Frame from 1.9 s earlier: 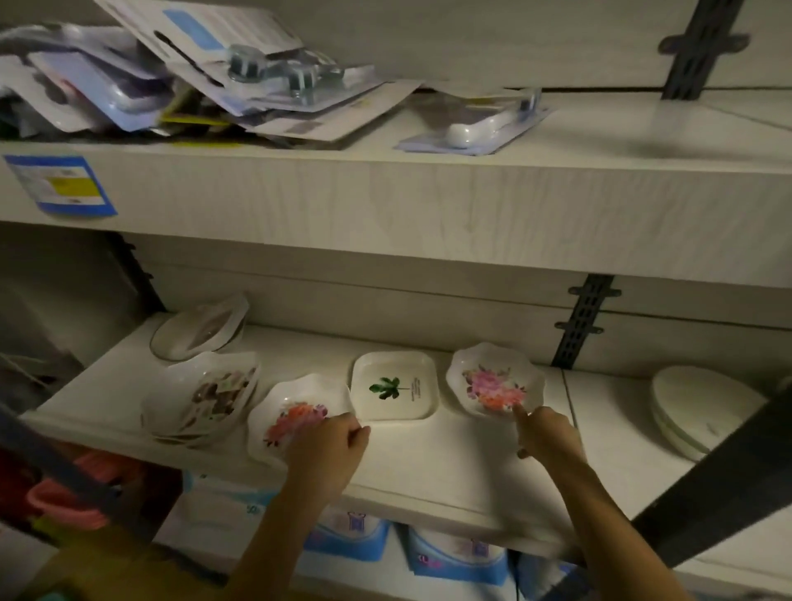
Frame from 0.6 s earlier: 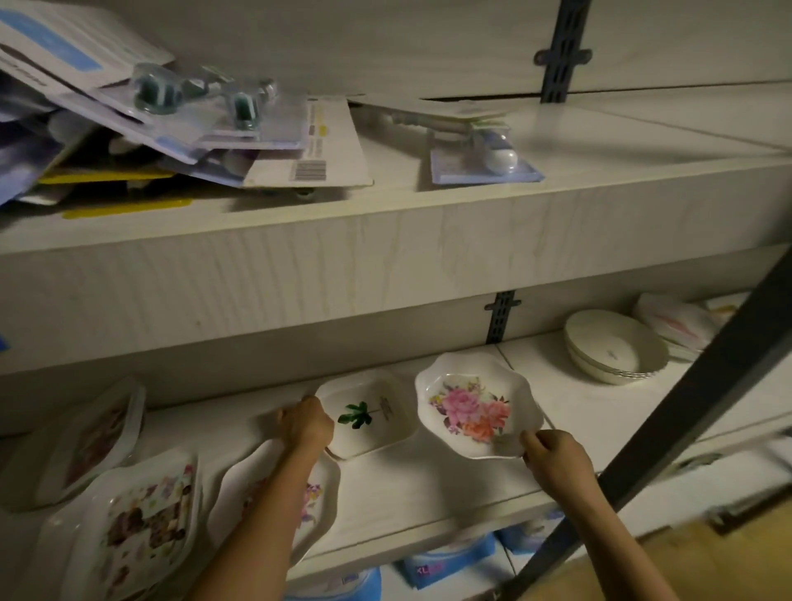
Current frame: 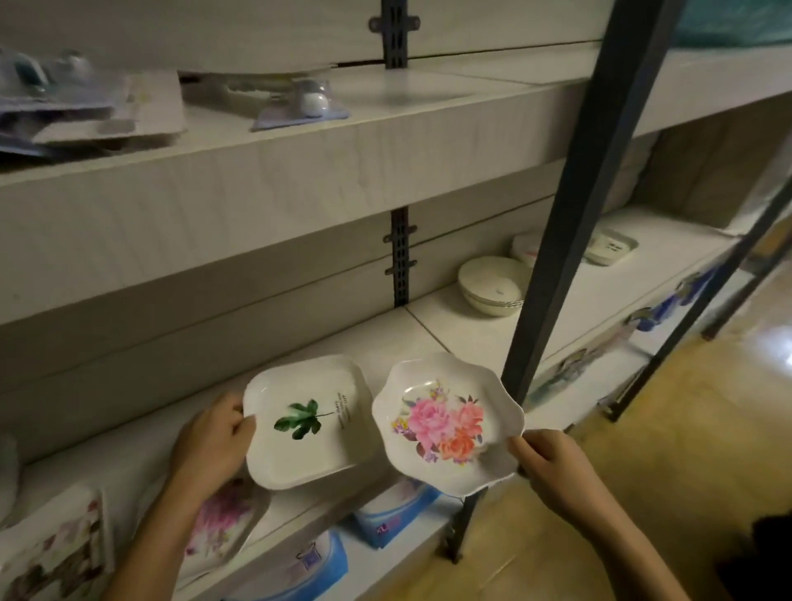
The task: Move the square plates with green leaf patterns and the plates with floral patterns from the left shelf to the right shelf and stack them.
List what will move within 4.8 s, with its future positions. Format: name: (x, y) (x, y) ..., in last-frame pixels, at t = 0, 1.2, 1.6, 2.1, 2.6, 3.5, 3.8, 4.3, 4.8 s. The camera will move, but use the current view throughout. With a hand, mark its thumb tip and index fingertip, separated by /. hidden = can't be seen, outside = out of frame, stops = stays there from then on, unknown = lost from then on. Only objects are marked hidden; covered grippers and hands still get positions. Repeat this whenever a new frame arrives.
square plate with green leaf: (309, 420) (638, 389) (593, 309) (561, 285) (575, 270) (600, 234) (602, 238) stops
scalloped floral plate: (447, 424) (776, 360) (676, 267) (583, 218) (552, 245) stops
left hand: (249, 413)/(249, 407) (592, 372)/(596, 375) (556, 304)/(559, 303) (533, 289)/(533, 291) (559, 281)/(554, 285) (579, 228)/(568, 234) (581, 228)/(568, 233) (596, 239)/(582, 248) (584, 340)/(566, 353)
right hand: (503, 434)/(509, 470) outside (711, 272)/(707, 294) (603, 221)/(618, 232) (570, 234)/(578, 245) (684, 219)/(684, 227) (685, 213)/(686, 221) (638, 225)/(635, 234) (606, 284)/(597, 294)

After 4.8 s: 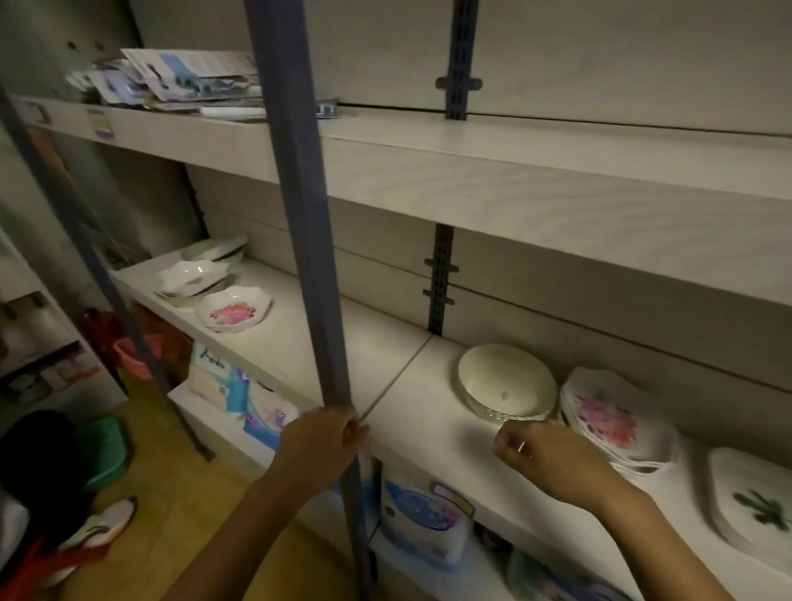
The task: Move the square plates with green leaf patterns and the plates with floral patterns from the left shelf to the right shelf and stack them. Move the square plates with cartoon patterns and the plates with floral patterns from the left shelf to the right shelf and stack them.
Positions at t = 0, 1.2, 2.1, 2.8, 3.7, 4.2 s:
scalloped floral plate: (234, 309) (234, 309) (233, 309) (224, 300) (223, 364) (239, 559)
square cartoon giraffe plate: (192, 278) (192, 278) (185, 274) (216, 293) (215, 310) (255, 427)
left hand: (371, 418)/(362, 417) (174, 299)/(171, 308) (163, 264)/(149, 270) (186, 285)/(189, 278) (190, 274)/(193, 275) (231, 369)/(240, 367)
right hand: (493, 439)/(491, 447) (234, 313)/(246, 321) (240, 319)/(256, 328) (237, 321)/(233, 323) (233, 401)/(236, 400) outside

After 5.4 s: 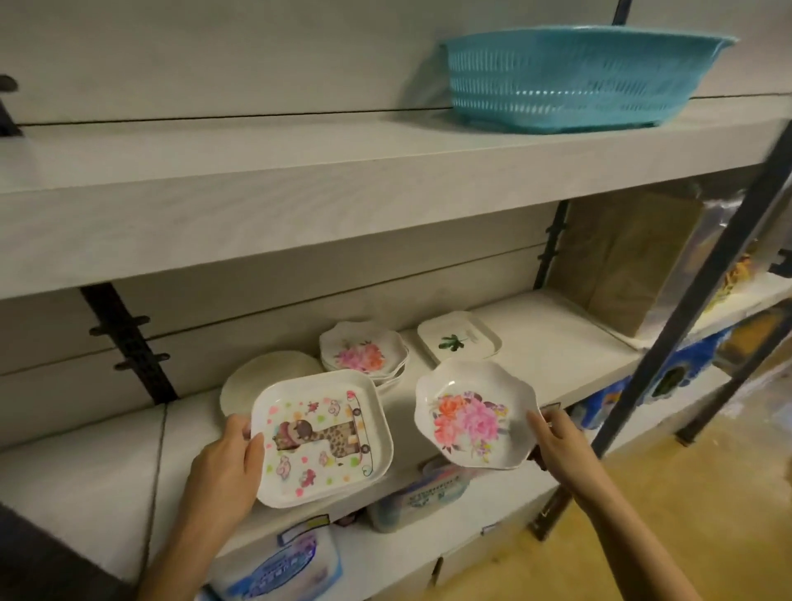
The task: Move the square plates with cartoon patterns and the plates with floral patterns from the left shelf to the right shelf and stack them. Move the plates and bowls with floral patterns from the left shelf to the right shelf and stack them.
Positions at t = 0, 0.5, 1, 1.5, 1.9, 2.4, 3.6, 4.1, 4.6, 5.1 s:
scalloped floral plate: (475, 414) (384, 338) (364, 347) (356, 347) stops
square cartoon giraffe plate: (321, 437) (303, 424) (322, 405) (413, 352) (451, 332) (453, 340) stops
left hand: (257, 433)/(250, 429) (248, 434)/(244, 440) (275, 410)/(267, 416) (379, 345)/(373, 348) (425, 325)/(413, 329) (437, 330)/(425, 335) outside outside outside outside
right hand: (524, 407)/(523, 425) (420, 316)/(423, 330) (401, 327)/(403, 342) (505, 323)/(499, 331) (549, 318)/(544, 328) (551, 322)/(543, 330) (290, 517)/(283, 523) outside outside outside

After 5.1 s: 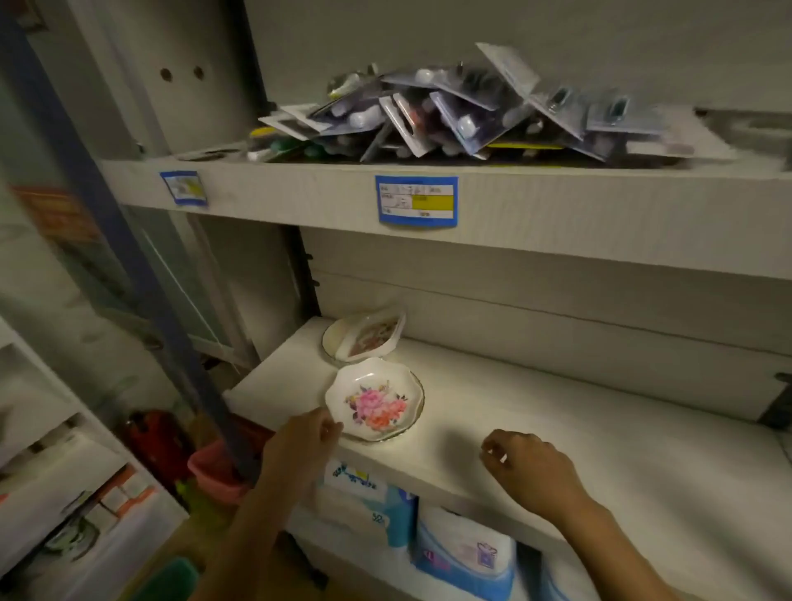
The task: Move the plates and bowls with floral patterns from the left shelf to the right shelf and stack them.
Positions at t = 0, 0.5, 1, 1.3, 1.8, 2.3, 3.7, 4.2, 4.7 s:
scalloped floral plate: (374, 399) (374, 399) (356, 384) (328, 364) (389, 372) (584, 484) outside outside outside
round cream bowl: (397, 426) (397, 426) (397, 426) (379, 406) (474, 433) outside outside outside outside
left hand: (339, 418)/(332, 438) (335, 392)/(329, 399) (313, 373)/(304, 390) (282, 359)/(274, 381) (341, 362)/(334, 382) (520, 439)/(503, 463) outside outside outside
right hand: (477, 444)/(476, 439) (441, 435)/(447, 434) (431, 421)/(441, 429) (392, 427)/(411, 435) (510, 478)/(501, 477) outside unknown

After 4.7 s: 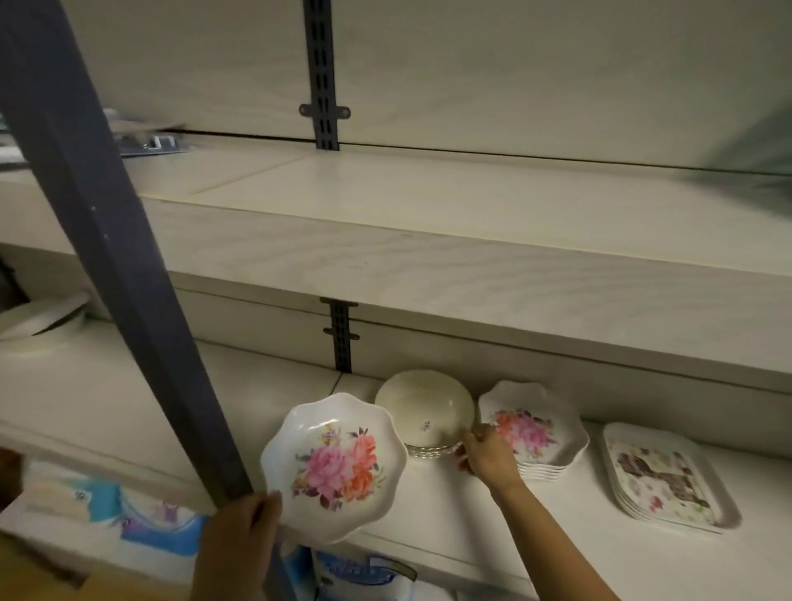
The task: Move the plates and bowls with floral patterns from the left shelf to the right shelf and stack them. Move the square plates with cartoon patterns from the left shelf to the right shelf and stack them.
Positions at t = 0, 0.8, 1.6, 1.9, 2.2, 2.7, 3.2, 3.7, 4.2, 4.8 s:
scalloped floral plate: (333, 467) (505, 410) (526, 420) stops
left hand: (279, 495)/(279, 502) (457, 419)/(457, 439) (477, 443)/(467, 456) (388, 505)/(384, 532) (257, 544)/(251, 563) (9, 564)/(13, 562) outside outside outside outside
right hand: (462, 427)/(457, 443) (657, 527)/(645, 534) (623, 492)/(617, 504) (513, 502)/(509, 510) (407, 521)/(397, 519) (152, 547)/(157, 534) (53, 450)/(62, 438) (24, 366)/(36, 365) (15, 309)/(40, 327) (42, 304)/(54, 312)

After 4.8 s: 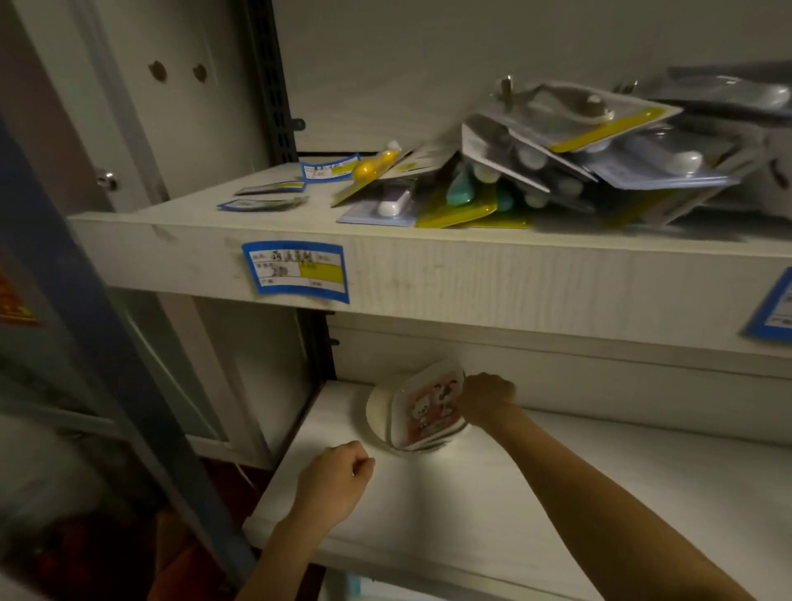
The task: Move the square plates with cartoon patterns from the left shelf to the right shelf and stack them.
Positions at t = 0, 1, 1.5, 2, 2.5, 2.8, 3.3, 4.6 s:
square pink cartoon pets plate: (428, 405) (614, 485) (750, 557) outside hidden hidden hidden outside
square cartoon owl plate: hidden (434, 411) (492, 418) outside outside outside outside outside
left hand: (372, 454)/(365, 475) (423, 420)/(396, 405) (442, 398)/(430, 396) (763, 549)/(749, 543) outside outside outside outside
right hand: (471, 395)/(473, 402) (682, 524)/(682, 567) outside outside unknown

